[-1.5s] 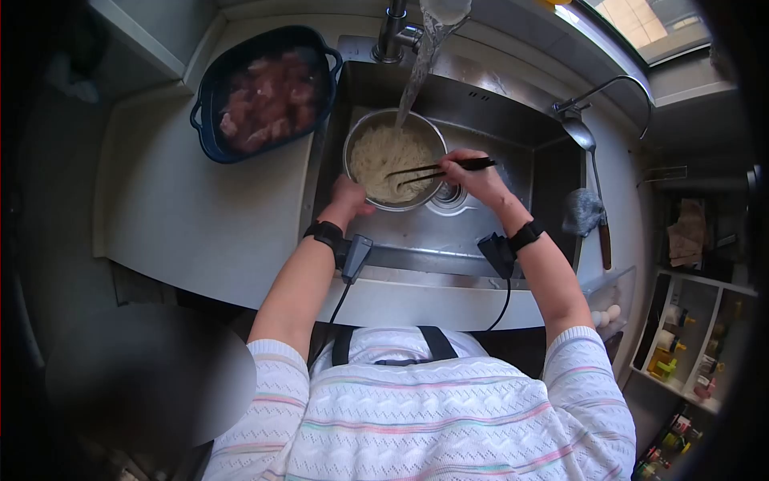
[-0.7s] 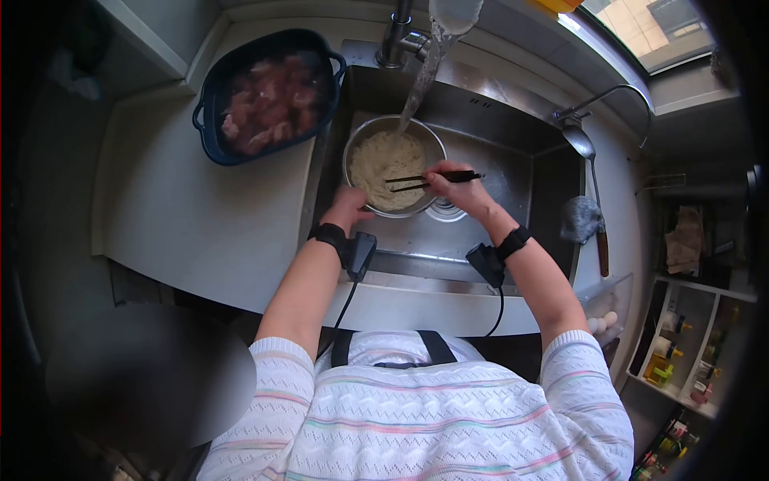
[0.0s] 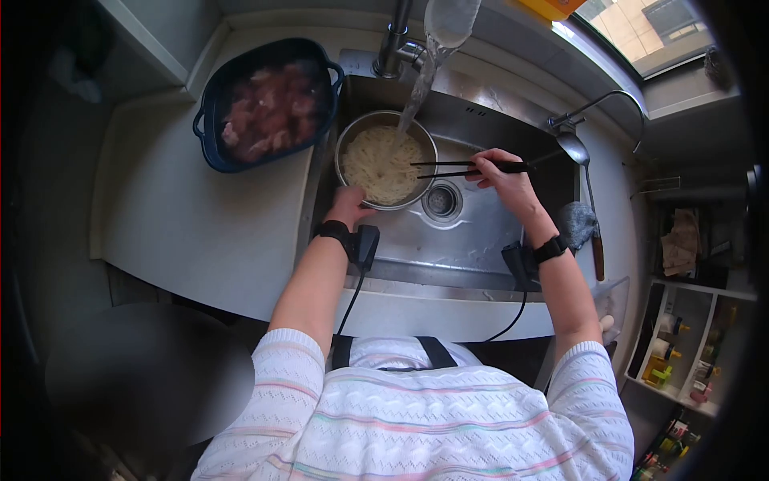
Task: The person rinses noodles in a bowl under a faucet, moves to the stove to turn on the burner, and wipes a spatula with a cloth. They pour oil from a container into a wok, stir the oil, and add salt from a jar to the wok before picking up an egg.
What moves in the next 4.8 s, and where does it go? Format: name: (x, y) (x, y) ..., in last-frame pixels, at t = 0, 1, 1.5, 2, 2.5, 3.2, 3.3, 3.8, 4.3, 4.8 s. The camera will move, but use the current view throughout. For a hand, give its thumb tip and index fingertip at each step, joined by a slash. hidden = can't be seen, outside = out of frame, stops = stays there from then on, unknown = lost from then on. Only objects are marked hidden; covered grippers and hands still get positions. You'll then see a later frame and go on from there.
steel bowl of noodles: (386, 160) (398, 162) (411, 169) (389, 166) (387, 144) (385, 170) (384, 169) (390, 171) (457, 188) (512, 230)
pair of black chopsticks: (471, 168) (519, 181) (467, 176) (490, 127) (526, 90) (482, 85) (483, 84) (480, 70) (617, 203) (631, 286)
left hand: (364, 192)/(365, 186) (359, 200)/(359, 192) (379, 209)/(380, 203) (370, 208)/(371, 193) (362, 185)/(362, 176) (352, 211)/(354, 203) (351, 210)/(354, 202) (356, 208)/(361, 202) (412, 205)/(414, 203) (476, 231)/(473, 228)
right hand: (479, 160)/(472, 160) (536, 172)/(525, 171) (474, 165)/(464, 165) (503, 113)/(495, 116) (515, 61)/(513, 73) (462, 48)/(456, 57) (463, 46)/(455, 55) (450, 30)/(448, 41) (634, 166)/(609, 161) (656, 268)/(634, 276)

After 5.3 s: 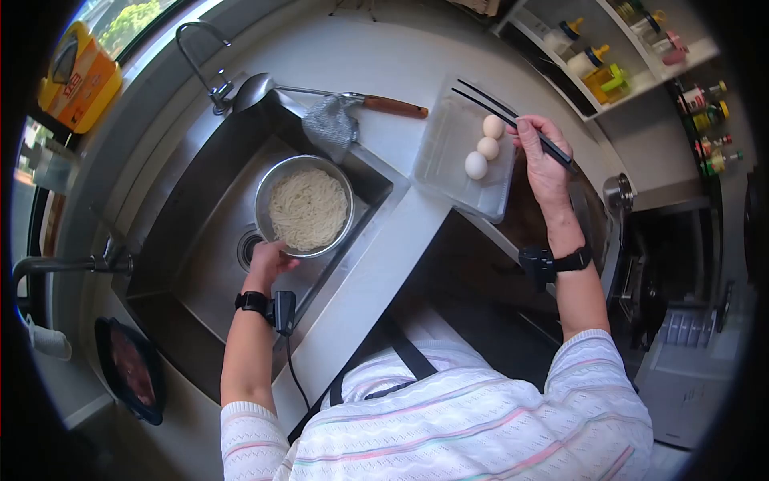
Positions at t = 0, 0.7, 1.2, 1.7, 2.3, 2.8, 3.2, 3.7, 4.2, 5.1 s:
pair of black chopsticks: (514, 123) (544, 166) (532, 182) stops
black wok with wooden handle: hidden hidden (661, 296) (661, 296) (661, 296) (661, 296) (661, 296) (664, 291) (668, 280) (438, 188)
left hand: (286, 243)/(289, 243) (292, 243)/(281, 226) (573, 302)/(573, 290) (603, 328)/(608, 324) (605, 308)/(609, 304) (604, 307)/(608, 303) (662, 326)/(667, 326) (657, 321)/(651, 314) (648, 358)/(644, 358) (555, 374)/(546, 360)
right hand: (523, 122)/(520, 121) (529, 194)/(526, 190) (575, 337)/(570, 337) (591, 357)/(585, 358) (597, 351)/(588, 351) (597, 350)/(588, 349) (602, 363)/(592, 363) (653, 329)/(652, 328) (637, 370)/(635, 371) (533, 399)/(537, 397)

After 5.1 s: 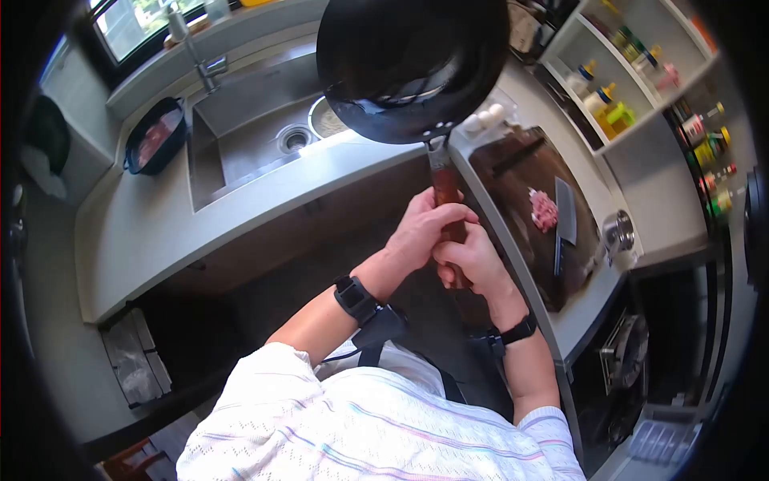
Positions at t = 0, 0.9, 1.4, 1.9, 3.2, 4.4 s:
black wok with wooden handle: (412, 60) (291, 58) (279, 59) (298, 49) (652, 357) (644, 357)
left hand: (466, 207)/(462, 198) (386, 179)/(377, 170) (383, 173)/(373, 165) (414, 182)/(406, 177) (530, 365)/(528, 360) (501, 338)/(500, 336)
right hand: (439, 250)/(445, 253) (372, 209)/(379, 203) (374, 211)/(376, 194) (396, 226)/(392, 216) (633, 374)/(628, 379) (645, 312)/(630, 303)

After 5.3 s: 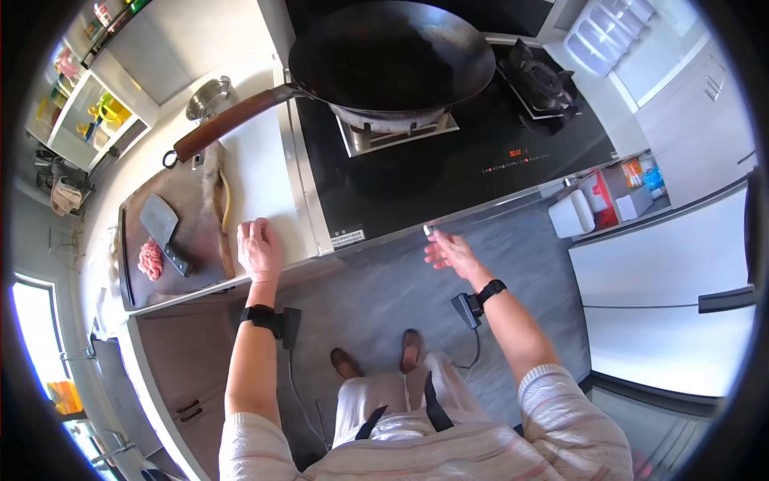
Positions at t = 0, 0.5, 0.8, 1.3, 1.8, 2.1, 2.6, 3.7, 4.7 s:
left hand: (265, 227)/(265, 223) (266, 227)/(266, 222) (266, 229)/(265, 223) (264, 229)/(263, 226) (264, 230)/(262, 226) (265, 231)/(264, 225) (265, 230)/(263, 227) (270, 249)/(270, 233) (69, 181)/(75, 174)
right hand: (436, 231)/(431, 242) (435, 226)/(423, 239) (423, 232)/(429, 236) (422, 233)/(436, 236) (424, 232)/(436, 239) (423, 233)/(434, 240) (442, 267)/(446, 263) (307, 267)/(313, 264) (295, 235)/(312, 250)

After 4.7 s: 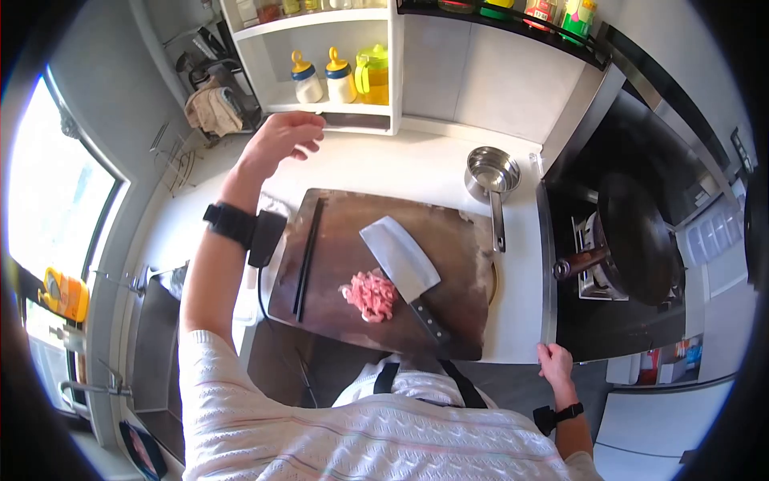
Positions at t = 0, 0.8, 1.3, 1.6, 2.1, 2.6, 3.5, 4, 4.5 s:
oil jug with green lid: (374, 76) (374, 76) (378, 75) (372, 66) (432, 228) (537, 332) (536, 300) stops
left hand: (318, 129)/(323, 126) (368, 62)/(360, 74) (366, 63)/(356, 71) (353, 55)/(341, 64) (384, 230)/(371, 245) (528, 346)/(529, 344) (246, 294)/(245, 280) (184, 256)/(192, 267) (185, 249)/(190, 262)
right hand: (540, 345)/(543, 359) (542, 343)/(546, 355) (542, 342)/(545, 354) (540, 342)/(544, 354) (542, 348)/(546, 357) (545, 374)/(543, 384) (480, 391)/(482, 399) unknown

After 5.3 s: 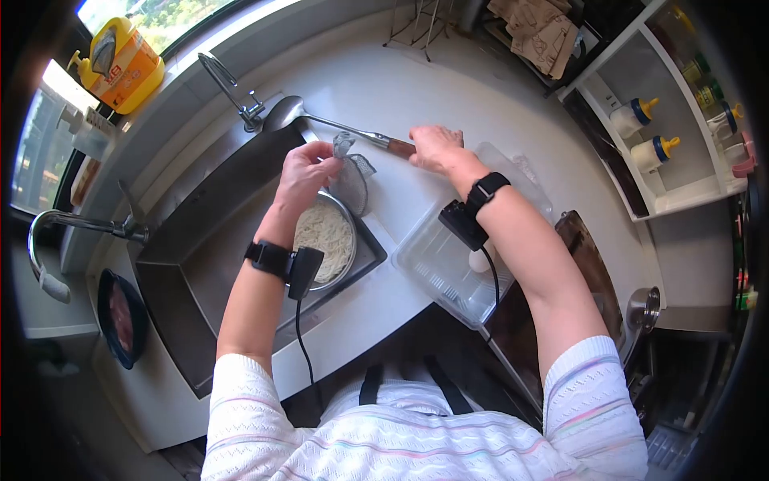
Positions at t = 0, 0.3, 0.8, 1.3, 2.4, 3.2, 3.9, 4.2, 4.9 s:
metal spatula with wooden handle: (348, 130) (351, 117) (524, 113) (602, 215) (614, 224) (632, 313) (617, 394) (644, 404) (618, 397)
gray scrubbing cloth: (350, 172) (342, 158) (400, 143) stops
beige patterned cloth: (537, 32) (537, 32) (537, 32) (537, 32) (535, 22) (679, 231) (664, 290) (633, 291) (658, 272)
left hand: (340, 160)/(342, 156) (330, 143)/(332, 140) (402, 110)/(400, 98) (516, 36)/(514, 25) outside (695, 259)/(696, 256) (674, 325)/(662, 312) (662, 290)/(659, 291) (667, 295)/(672, 293)
right hand: (414, 148)/(416, 141) (417, 144)/(414, 136) (577, 201)/(587, 191) (610, 311)/(621, 302) (610, 312)/(621, 307) (609, 386)/(618, 383) (588, 449)/(596, 447) (591, 459)/(582, 458) (584, 467)/(571, 474)

